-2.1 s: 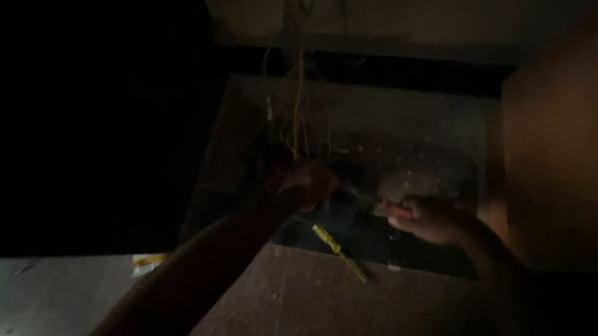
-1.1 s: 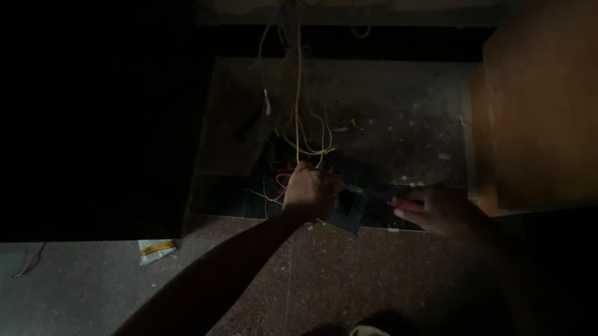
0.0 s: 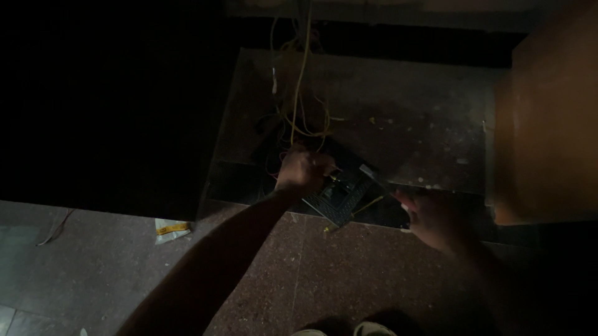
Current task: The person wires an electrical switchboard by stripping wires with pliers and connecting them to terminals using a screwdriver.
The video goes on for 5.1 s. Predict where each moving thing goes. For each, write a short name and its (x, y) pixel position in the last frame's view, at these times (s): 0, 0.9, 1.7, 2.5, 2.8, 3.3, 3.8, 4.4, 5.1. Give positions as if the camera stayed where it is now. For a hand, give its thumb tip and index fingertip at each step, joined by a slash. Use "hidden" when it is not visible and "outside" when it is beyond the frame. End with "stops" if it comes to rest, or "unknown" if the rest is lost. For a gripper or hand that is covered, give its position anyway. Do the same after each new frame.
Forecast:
red-handled pliers: (396, 194) (382, 189) (390, 183) (377, 217) (394, 199) (416, 189) (417, 213) stops
yellow screwdriver: (351, 215) (351, 215) (351, 215) (351, 215) (351, 215) (351, 215) (352, 209) (378, 189) (377, 162)
black switchboard with red wiring: (318, 177) (318, 177) (318, 177) (318, 177) (318, 177) (318, 177) (314, 167) (312, 161) (289, 169)
thick yellow wire: (298, 89) (295, 92) (300, 86) (304, 88) (306, 87) (305, 90) (310, 101) stops
left hand: (324, 165)/(328, 166) (329, 167)/(333, 161) (328, 168)/(332, 165) (333, 159)/(337, 163) (334, 162)/(338, 162) (330, 162)/(337, 154) (306, 197)/(305, 193) (326, 193)/(327, 198) (324, 188)/(332, 187)
right hand: (401, 215)/(411, 213) (397, 205)/(403, 187) (407, 201)/(397, 175) (385, 208)/(383, 236) (397, 205)/(391, 199) (413, 203)/(422, 188) (340, 240)/(324, 224) (393, 170)/(398, 148) (401, 150)/(419, 124)

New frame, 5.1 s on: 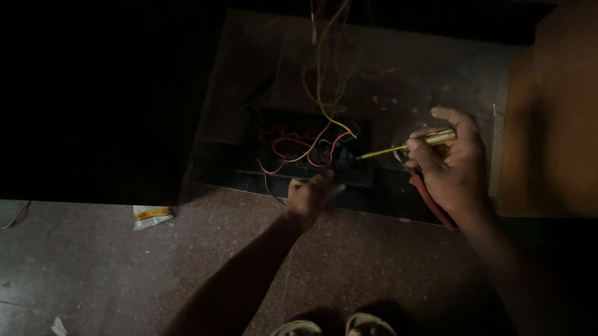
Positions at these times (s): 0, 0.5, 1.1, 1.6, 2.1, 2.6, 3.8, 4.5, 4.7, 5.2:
yellow screwdriver: (407, 146) (395, 144) (387, 155) (386, 156) (378, 164) (379, 167) (379, 162) (377, 162) (379, 164) (340, 107)
left hand: (324, 175)/(332, 174) (337, 186)/(340, 178) stops
right hand: (411, 139)/(432, 112) (397, 138)/(416, 120) (390, 149)/(408, 132) (393, 152)/(407, 145) (386, 164)/(396, 157) (390, 165)/(398, 164) (386, 161)/(395, 154) (385, 161)/(390, 156) (388, 166)/(395, 159) (355, 136)/(365, 128)

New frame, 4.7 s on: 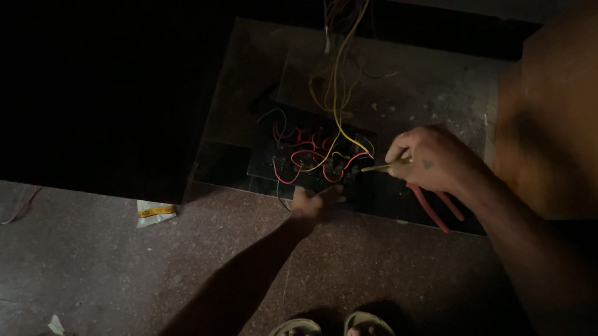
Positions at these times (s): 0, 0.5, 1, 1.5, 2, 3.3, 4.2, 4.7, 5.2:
yellow screwdriver: (389, 165) (350, 110) (383, 123) (336, 120) (375, 136) (405, 145) (379, 145) (386, 145) (378, 146)
thick yellow wire: (335, 81) (338, 80) (332, 81) (332, 77) (378, 94) (407, 97) (401, 99) (410, 102) (402, 101)
left hand: (338, 189)/(332, 173) (339, 190)/(333, 173) (331, 185)/(329, 172) (337, 190)/(335, 174) (338, 185)/(339, 176) (329, 179)/(333, 174) stops
right hand: (390, 170)/(397, 163) (358, 140)/(368, 132) (375, 144)/(381, 145) (342, 144)/(347, 135) (375, 158)/(388, 156) (375, 146)/(378, 151) (371, 166)/(374, 166) (372, 164)/(377, 168) (368, 167)/(369, 170)

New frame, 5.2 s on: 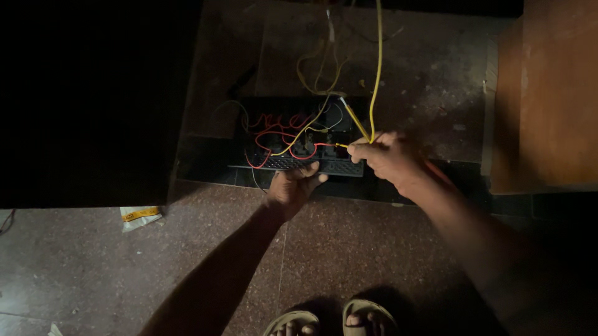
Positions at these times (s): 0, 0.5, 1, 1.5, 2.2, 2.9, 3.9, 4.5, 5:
yellow screwdriver: (361, 127) (353, 129) (358, 123) (338, 121) (391, 142) (347, 136) (347, 133) stops
black switchboard with red wiring: (298, 136) (297, 140) (294, 134) (286, 118) (274, 110) (278, 111) (277, 109) (285, 106) (283, 106)
thick yellow wire: (378, 77) (370, 74) (363, 71) (347, 64) (323, 62) stops
left hand: (311, 166)/(310, 154) (313, 168)/(313, 155) (317, 163)/(316, 150) (321, 153)/(308, 137) (320, 140)/(296, 135) (324, 152)/(311, 136) stops
right hand: (351, 150)/(354, 152) (351, 152)/(351, 151) (347, 142)/(353, 151) (333, 141)/(337, 143) (388, 143)/(385, 135) (344, 146)/(348, 132) (344, 141)/(347, 130) (347, 139)/(368, 135) (345, 140)/(363, 132)

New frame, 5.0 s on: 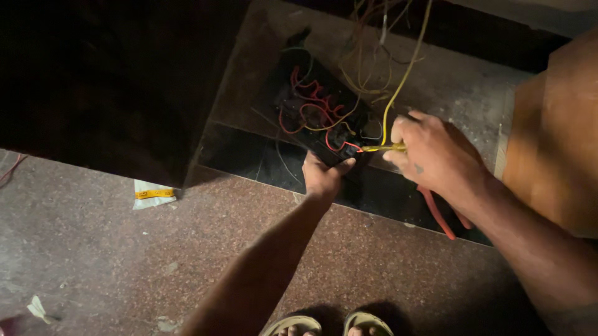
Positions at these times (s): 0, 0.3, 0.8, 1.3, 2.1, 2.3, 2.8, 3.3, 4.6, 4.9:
yellow screwdriver: (391, 147) (390, 147) (384, 149) (380, 148) (381, 149) (385, 154) (381, 151) (383, 151) (378, 154) (383, 156)
right hand: (383, 153)/(402, 148) (381, 153)/(401, 144) (386, 147)/(403, 150) (382, 150)/(402, 147) (383, 153)/(400, 154) (385, 158)/(396, 155) (389, 152)/(400, 156) (388, 149)/(405, 157) (385, 154)/(402, 168) (384, 160)/(402, 167)

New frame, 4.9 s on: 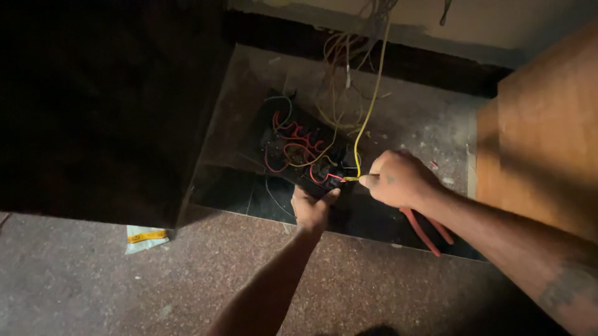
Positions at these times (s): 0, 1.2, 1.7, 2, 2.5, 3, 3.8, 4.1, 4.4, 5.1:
yellow screwdriver: (363, 178) (372, 236) (372, 244) (368, 237) (370, 236) (372, 234) (369, 234) stops
black switchboard with red wiring: (299, 147) (335, 169) stops
bunch of thin yellow wires: (339, 116) (328, 104) (308, 115) (280, 112) (263, 107) (258, 107) (260, 102) (258, 100) stops
left hand: (338, 192)/(322, 174) (354, 120)/(353, 117) (279, 150)/(275, 133) (256, 156)/(263, 144) (248, 151)/(245, 149) (258, 153)/(252, 152) (259, 151)/(258, 150) stops
right hand: (364, 182)/(382, 187) (368, 244)/(372, 241) (381, 249)/(383, 244) (383, 246)/(383, 242) (384, 252)/(382, 247) (391, 252)/(385, 245) (391, 253)/(384, 246) (391, 254)/(383, 246) (392, 256)/(381, 244) (382, 251)/(377, 239)

